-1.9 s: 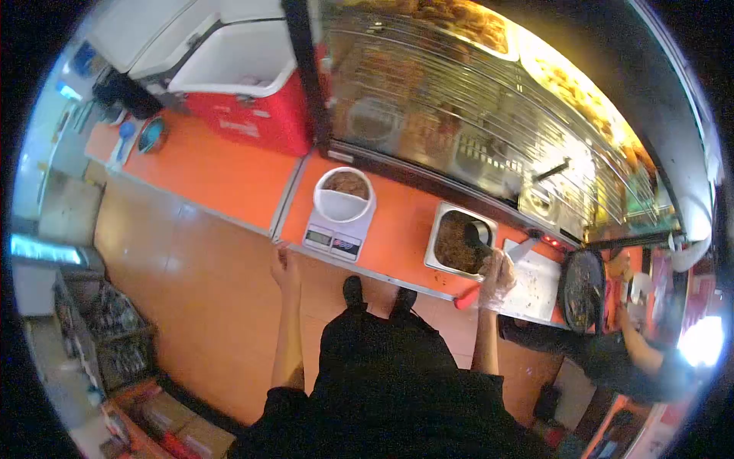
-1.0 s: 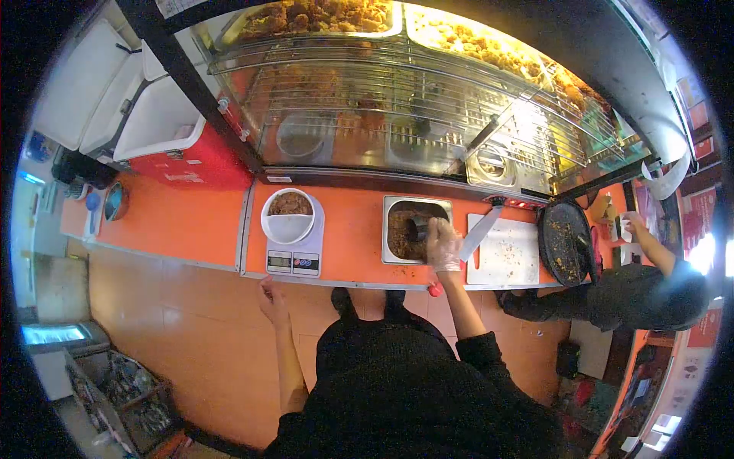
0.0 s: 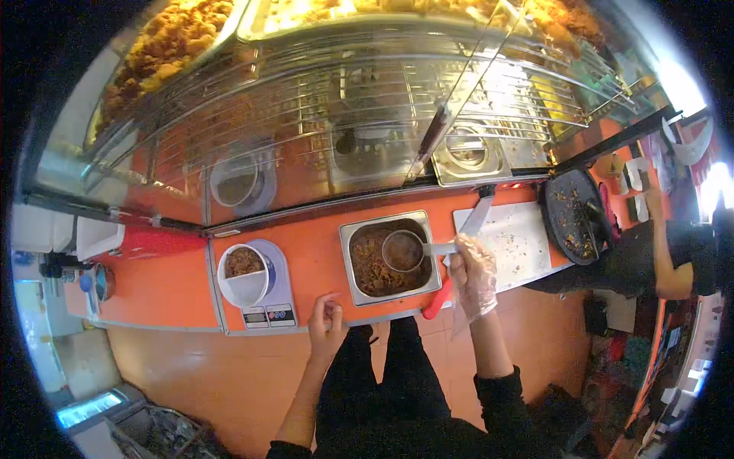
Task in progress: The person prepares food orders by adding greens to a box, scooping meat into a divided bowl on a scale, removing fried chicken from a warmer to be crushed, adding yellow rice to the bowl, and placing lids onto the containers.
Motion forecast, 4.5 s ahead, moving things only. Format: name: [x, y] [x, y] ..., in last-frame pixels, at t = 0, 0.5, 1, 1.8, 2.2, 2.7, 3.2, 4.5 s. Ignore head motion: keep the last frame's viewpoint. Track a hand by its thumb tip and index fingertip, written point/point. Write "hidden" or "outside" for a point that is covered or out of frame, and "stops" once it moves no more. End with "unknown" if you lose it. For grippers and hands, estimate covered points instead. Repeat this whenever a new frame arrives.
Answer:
small metal ladle: [406, 250] [405, 260] [403, 259] [376, 259] [240, 262] [201, 279] [214, 277] [377, 243]
left hand: [340, 307]/[338, 299] [359, 351]/[358, 347] [346, 362]/[344, 355] [325, 369]/[323, 357] [322, 393]/[324, 389] [324, 399]/[327, 396] [319, 393]/[318, 388] [322, 329]/[328, 326]
right hand: [459, 241]/[458, 246] [474, 247]/[469, 246] [465, 253]/[459, 255] [436, 240]/[433, 247] [279, 245]/[281, 239] [239, 292]/[224, 292] [260, 296]/[247, 291] [423, 266]/[416, 272]

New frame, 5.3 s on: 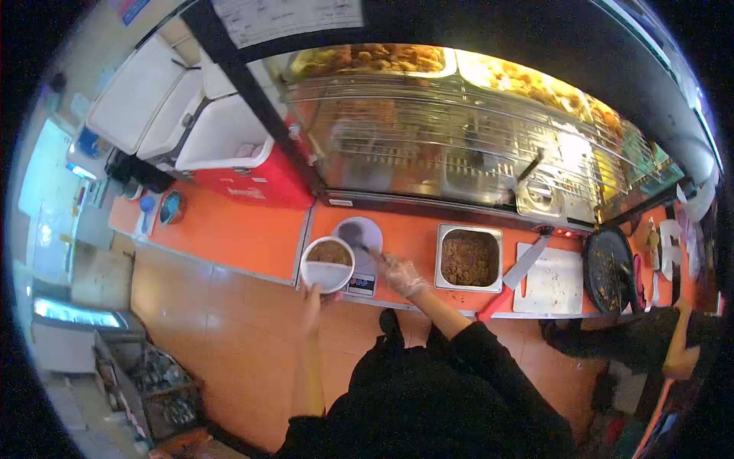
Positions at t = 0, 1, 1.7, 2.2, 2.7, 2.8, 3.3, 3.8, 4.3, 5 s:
divided paper bowl with meat: [328, 265] [409, 271] stops
steel pan of shredded meat: [469, 258] [469, 258] [469, 258] [489, 267] [574, 213] [571, 196] [558, 164] [552, 153] stops
steel pan lid: [539, 195] [538, 218] [473, 254] [487, 264] [571, 209] [567, 190] [552, 157] [546, 146] stops
left hand: [320, 286]/[319, 272] [400, 288]/[393, 275] [447, 287]/[436, 271] [458, 289]/[454, 277] [554, 232]/[546, 223] [556, 213]/[548, 207] [550, 172]/[550, 175] [548, 173]/[547, 175] [549, 226]/[550, 228] unknown
right hand: [380, 268]/[374, 250] [545, 218]/[547, 216] [488, 261]/[494, 247] [514, 285]/[516, 283] [599, 231]/[596, 221] [595, 214]/[591, 203] [573, 183]/[568, 175] [594, 155]/[592, 145] [586, 163]/[587, 152] [585, 153]/[587, 146]

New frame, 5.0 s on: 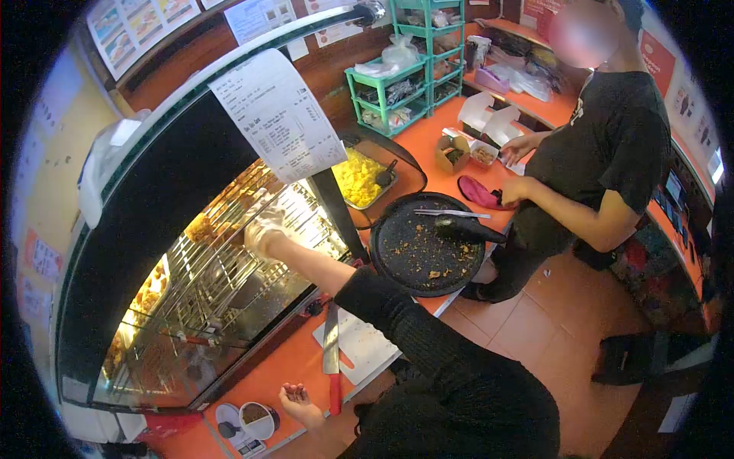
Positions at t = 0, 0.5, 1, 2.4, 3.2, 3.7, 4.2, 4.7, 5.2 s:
divided paper bowl with meat: [259, 421] [259, 421] [259, 421] [357, 305] [487, 161] stops
fried chicken piece: hidden [296, 248] [421, 250] [417, 256] stops
fried chicken piece: hidden [289, 278] [433, 245] [446, 250] stops
right hand: [244, 245]/[252, 227] [299, 288]/[295, 261] [423, 262]/[434, 247] [476, 275]/[483, 282] [500, 291]/[500, 291] [494, 279]/[491, 277] [441, 285]/[437, 282] [428, 284]/[429, 283] [420, 312]/[426, 309]

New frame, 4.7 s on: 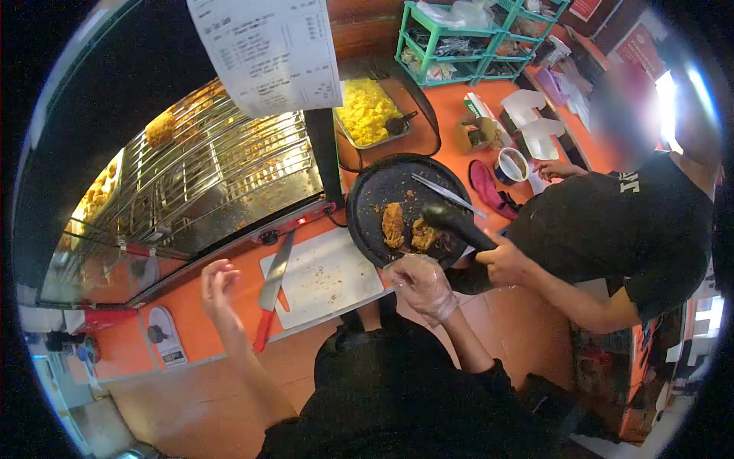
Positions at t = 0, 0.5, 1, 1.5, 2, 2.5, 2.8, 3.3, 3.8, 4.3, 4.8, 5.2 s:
sliding glass warmer door: [101, 266] [101, 266] [103, 263] [105, 258] [165, 218] [212, 184] [208, 186] [211, 176] stops
printed paper receipt: [270, 52] [270, 52] [270, 52] [270, 52] [270, 52] [270, 52] [270, 52] [277, 29] [300, 106] [281, 208] [305, 263] [295, 267]
left hand: [225, 273]/[231, 263] [169, 266]/[155, 261] [152, 257]/[144, 257] [151, 248]/[149, 255] [224, 204]/[217, 211] [307, 169]/[302, 174] [302, 178]/[298, 173] [318, 88]/[267, 7] [342, 170]/[302, 87] [307, 247]/[278, 202] [320, 280]/[299, 241] [307, 282]/[285, 247]
right hand: [392, 275]/[394, 274] [372, 299]/[379, 297] [381, 293]/[386, 293] [385, 285]/[390, 285] [383, 280]/[386, 278] [405, 279]/[406, 278] [402, 274]/[404, 274] [399, 269]/[399, 269] [397, 270]/[398, 272] [386, 273]/[386, 273] [381, 283]/[382, 281] [384, 283]/[384, 281]

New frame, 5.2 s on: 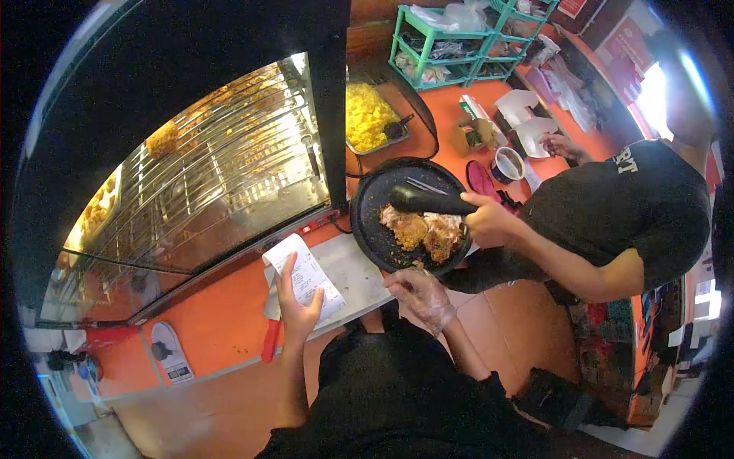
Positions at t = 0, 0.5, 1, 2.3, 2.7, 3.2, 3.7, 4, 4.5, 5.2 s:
fried chicken piece: [404, 227] [404, 227] [404, 227] [404, 227] [401, 210] [402, 211] [454, 178] [529, 152] [539, 142] [534, 139]
fried chicken piece: [442, 235] [442, 235] [442, 235] [442, 235] [442, 235] [442, 235] [442, 235] [442, 235] [442, 235] [466, 200]
printed paper receipt: [305, 275] [297, 284] [307, 272] [323, 274] [328, 257] [332, 260] [328, 257] [371, 234] [401, 232] [390, 226]
black stone pestle: hidden hidden hidden [385, 260] [369, 248] stops
left hand: [319, 290]/[295, 256] [311, 296]/[290, 262] [322, 284]/[298, 251] [338, 286]/[315, 253] [367, 287]/[340, 249] [369, 287]/[340, 257] [357, 267]/[330, 245] [391, 244]/[372, 219] [415, 249]/[400, 220] [409, 241]/[391, 216]
right hand: [397, 287]/[395, 285] [398, 287]/[394, 282] [394, 282]/[391, 274] [378, 249]/[393, 233] [405, 248]/[403, 222] [409, 235]/[386, 209] [449, 176]/[449, 169] [530, 149]/[530, 142] [539, 135]/[536, 133] [466, 225]/[444, 191]

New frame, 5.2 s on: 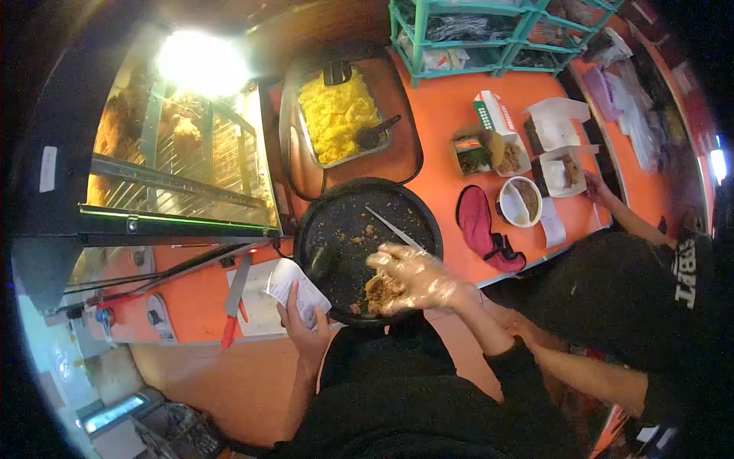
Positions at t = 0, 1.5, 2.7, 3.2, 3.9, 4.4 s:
fried chicken piece: [384, 289] [595, 115] [560, 115] stops
printed paper receipt: [296, 291] [339, 263] [336, 216] [330, 119] [308, 37] [303, 37]
black mesh food cover: [350, 118] [350, 118] [343, 119] [325, 65] [330, 18] [327, 17]
left hand: [315, 310]/[294, 284] [348, 276]/[328, 248] [339, 199]/[343, 197] [291, 103]/[299, 100] [279, 18]/[296, 41] [278, 16]/[293, 39]
right hand: [391, 307]/[375, 258] [577, 111]/[577, 112] [418, 169]/[420, 171] [388, 125]/[384, 116] [383, 134]/[377, 116] [386, 134]/[370, 120]

